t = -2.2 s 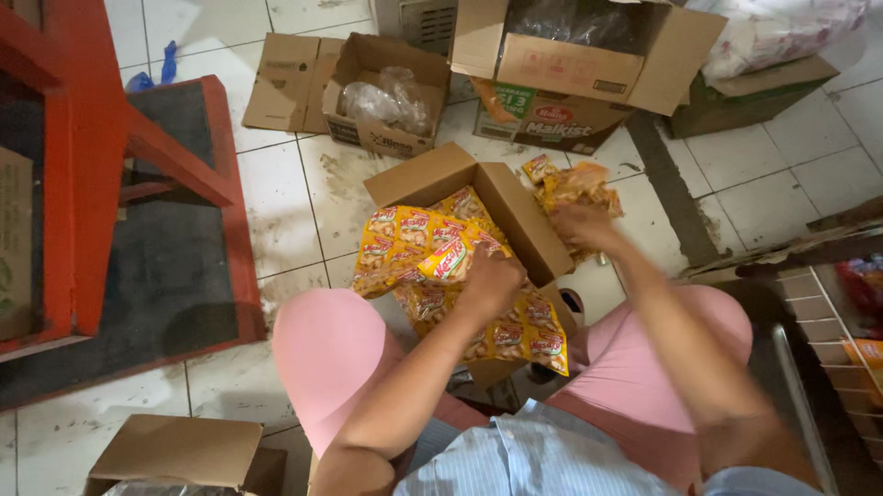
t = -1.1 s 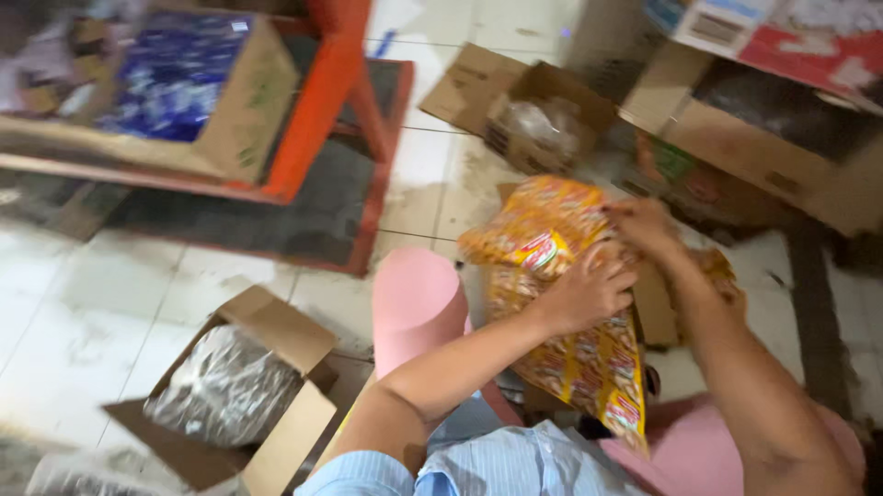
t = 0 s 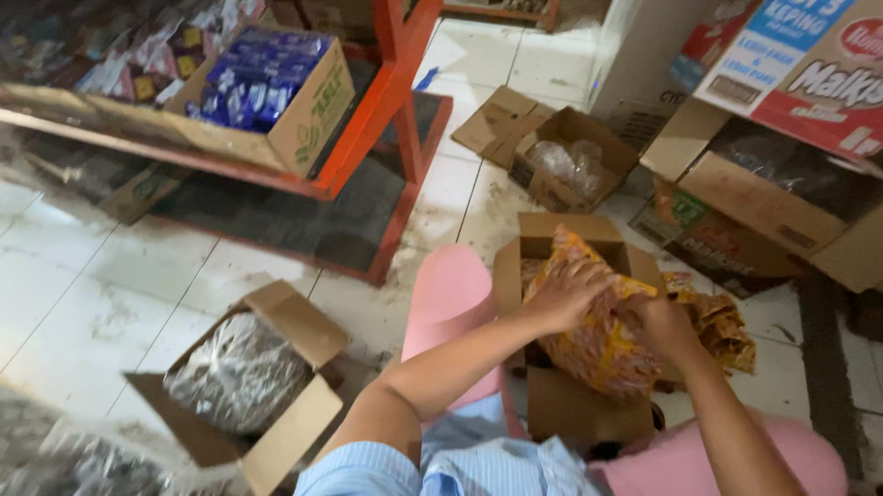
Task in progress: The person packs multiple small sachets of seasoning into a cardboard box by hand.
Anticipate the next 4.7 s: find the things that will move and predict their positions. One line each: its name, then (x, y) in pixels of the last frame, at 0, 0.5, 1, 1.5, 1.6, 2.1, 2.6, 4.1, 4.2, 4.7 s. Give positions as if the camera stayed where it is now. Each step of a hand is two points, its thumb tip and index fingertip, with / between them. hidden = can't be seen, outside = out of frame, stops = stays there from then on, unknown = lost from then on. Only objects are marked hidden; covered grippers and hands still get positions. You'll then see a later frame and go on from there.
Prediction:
sheet of yellow Masako seasoning sachets: (590, 320) (605, 332) (612, 315) (603, 312) (600, 313) (645, 296) (659, 328) (581, 317) (584, 317) (590, 314)
left hand: (591, 307)/(614, 286) (586, 294)/(596, 287) (603, 282)/(603, 275) (611, 286)/(619, 279) (611, 286)/(619, 277) (605, 311)/(615, 302) (633, 296)/(639, 280) (625, 316)/(616, 309) (626, 314)/(617, 307) (622, 308)/(613, 309)
right hand: (627, 324)/(618, 312) (681, 323)/(681, 316) (684, 325)/(678, 317) (661, 350)/(651, 351) (655, 353)/(648, 350) (740, 306)/(761, 298) (702, 327)/(694, 296) (659, 335)/(648, 320) (653, 328)/(642, 316) (659, 320)/(647, 309)

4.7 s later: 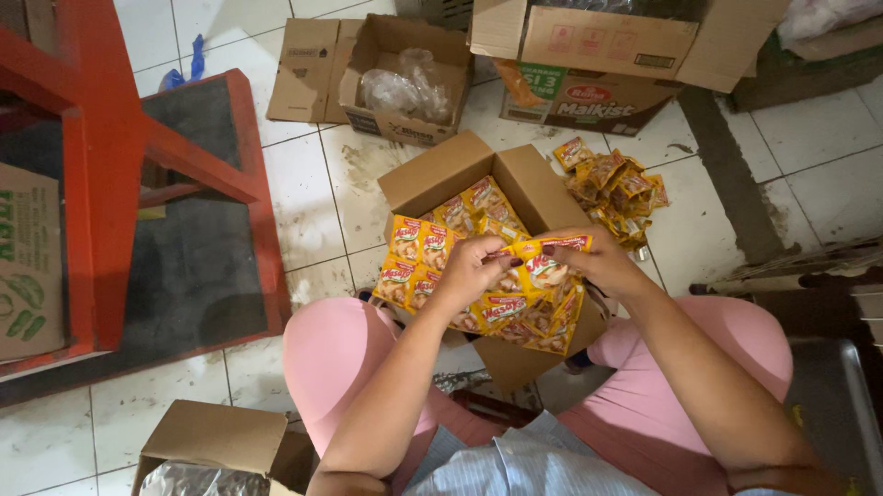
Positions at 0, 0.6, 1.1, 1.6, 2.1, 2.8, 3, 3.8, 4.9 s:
left hand: (512, 258)/(505, 262) (495, 284)/(467, 243) (499, 269)/(495, 260) (498, 255)/(499, 247) (501, 260)/(501, 245) (512, 271)/(503, 252) (510, 270)/(503, 250) (506, 268)/(497, 253) (497, 265)/(491, 248)
right hand: (550, 253)/(536, 243) (550, 269)/(538, 260) (545, 258)/(533, 255) (551, 243)/(539, 236) (543, 269)/(533, 244) (536, 256)/(527, 240) (536, 255)/(528, 240) (532, 253)/(526, 243) (550, 246)/(557, 233)

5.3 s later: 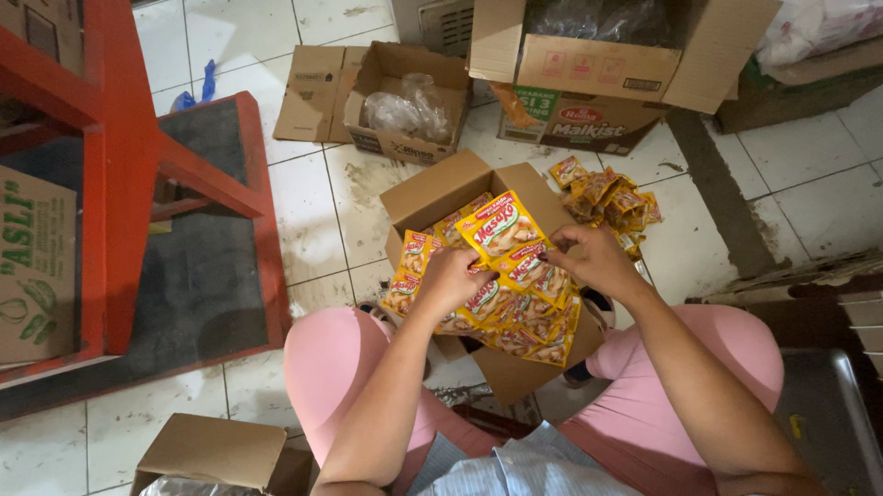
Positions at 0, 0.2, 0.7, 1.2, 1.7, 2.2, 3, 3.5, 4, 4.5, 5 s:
left hand: (493, 275)/(482, 263) (492, 275)/(482, 263) (502, 287)/(491, 277) (497, 286)/(487, 275) (490, 271)/(483, 261) (465, 243)/(456, 202) (517, 275)/(513, 272) (515, 285)/(509, 273) (506, 279)/(501, 271) (492, 261)/(487, 258) (494, 241)/(467, 200)
right hand: (546, 257)/(551, 245) (546, 258)/(551, 246) (524, 289)/(520, 274) (508, 288)/(507, 263) (530, 272)/(530, 252) (539, 264)/(535, 257) (542, 267)/(533, 252) (542, 264)/(532, 256) (535, 268)/(526, 257) (550, 282)/(535, 248) (539, 258)/(532, 252)

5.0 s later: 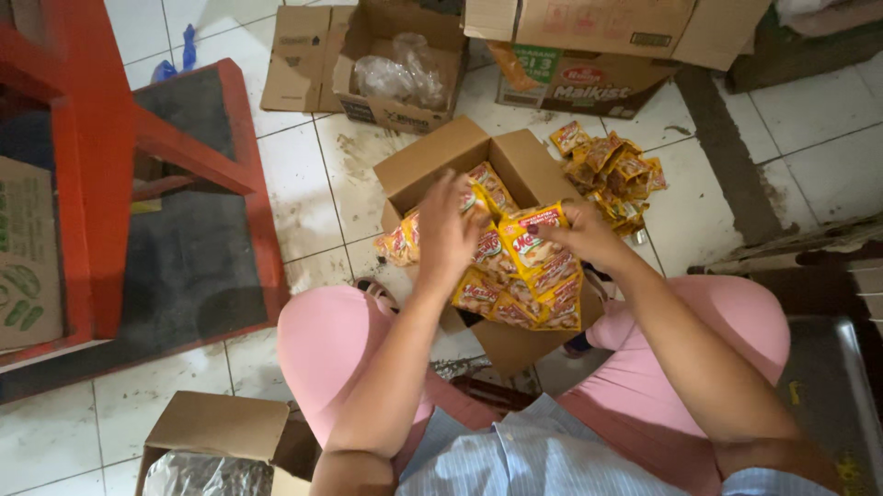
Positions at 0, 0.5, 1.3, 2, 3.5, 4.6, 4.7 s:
sheet of yellow Masako seasoning sachets: (499, 269) (499, 258) (500, 265) (501, 265) (497, 246) (498, 253) (498, 254)
left hand: (489, 215)/(460, 172) (503, 230)/(498, 227) (504, 236)/(503, 228) (495, 231)/(501, 222) (500, 219)/(500, 213) (510, 242)/(501, 227) (510, 237)/(500, 226)
right hand: (536, 231)/(529, 225) (543, 221)/(538, 217) (536, 239)/(529, 225) (545, 224)/(540, 207) (547, 218)/(543, 212) (545, 236)/(539, 224) (544, 230)/(538, 222)

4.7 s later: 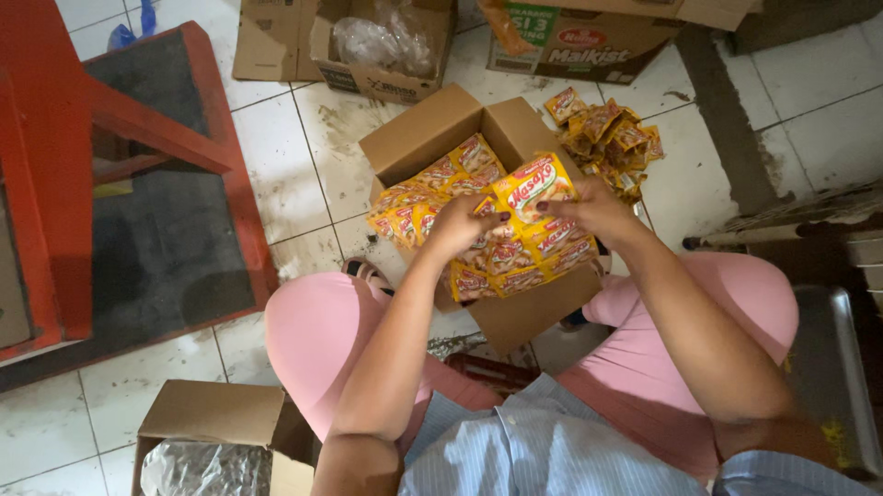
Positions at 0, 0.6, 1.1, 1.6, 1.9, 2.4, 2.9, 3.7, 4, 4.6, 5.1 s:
sheet of yellow Masako seasoning sachets: (494, 234) (493, 232) (492, 236) (491, 230) (489, 226) (490, 229) (489, 212) (484, 218) (484, 212) (484, 217) (462, 189)
left hand: (507, 217)/(495, 205) (502, 210)/(497, 200) (514, 231)/(505, 211) (496, 213)/(491, 200) (490, 209)/(481, 194) (490, 207)/(477, 175) (510, 214)/(509, 182) (507, 219)/(505, 211) (499, 217)/(501, 208) (496, 207)/(493, 200) (400, 164)/(400, 153)
right hand: (541, 209)/(535, 200) (540, 198)/(532, 192) (539, 220)/(532, 202) (533, 202)/(534, 177) (537, 214)/(530, 195) (537, 222)/(527, 201) (541, 201)/(535, 184) (534, 212)/(525, 192) (529, 205)/(524, 189) (540, 215)/(532, 196) (551, 208)/(545, 191)

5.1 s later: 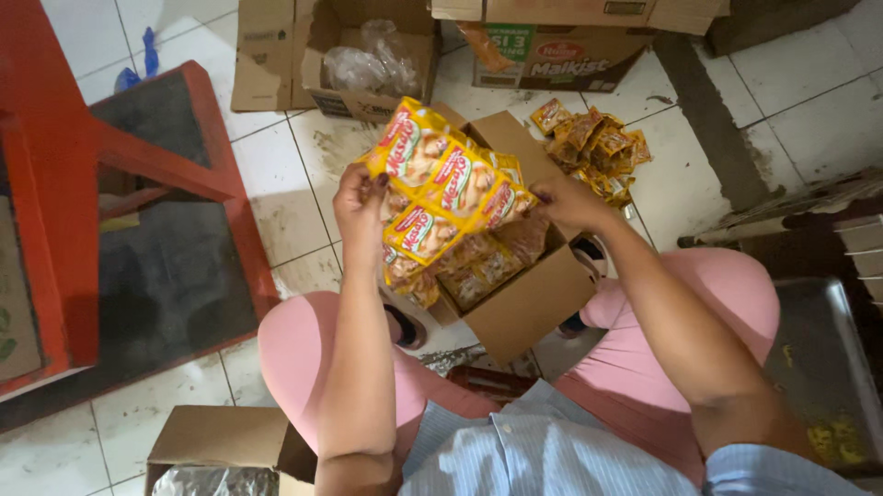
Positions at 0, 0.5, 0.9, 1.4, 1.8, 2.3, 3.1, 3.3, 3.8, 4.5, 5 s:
sheet of yellow Masako seasoning sachets: (448, 200) (457, 227) (457, 235) (486, 189) (473, 180) (443, 174) (433, 151) (440, 157) (459, 183) (464, 204) (477, 224)
left hand: (385, 180)/(384, 170) (411, 183)/(413, 179) (405, 186)/(406, 175) (481, 226)/(469, 195) (574, 302)/(522, 231) (442, 193)/(446, 185) (491, 222)/(452, 178) (449, 205)/(442, 182) (437, 200)/(440, 185) (499, 241)/(503, 224) (506, 255)/(510, 252)
right hand: (538, 212)/(531, 197) (528, 238)/(518, 232) (513, 270)/(505, 262) (556, 158)/(546, 157) (549, 153)/(534, 148) (521, 195)/(509, 167) (483, 244)/(471, 192) (491, 253)/(470, 234) outside (511, 252)/(502, 222) (509, 260)/(512, 256)

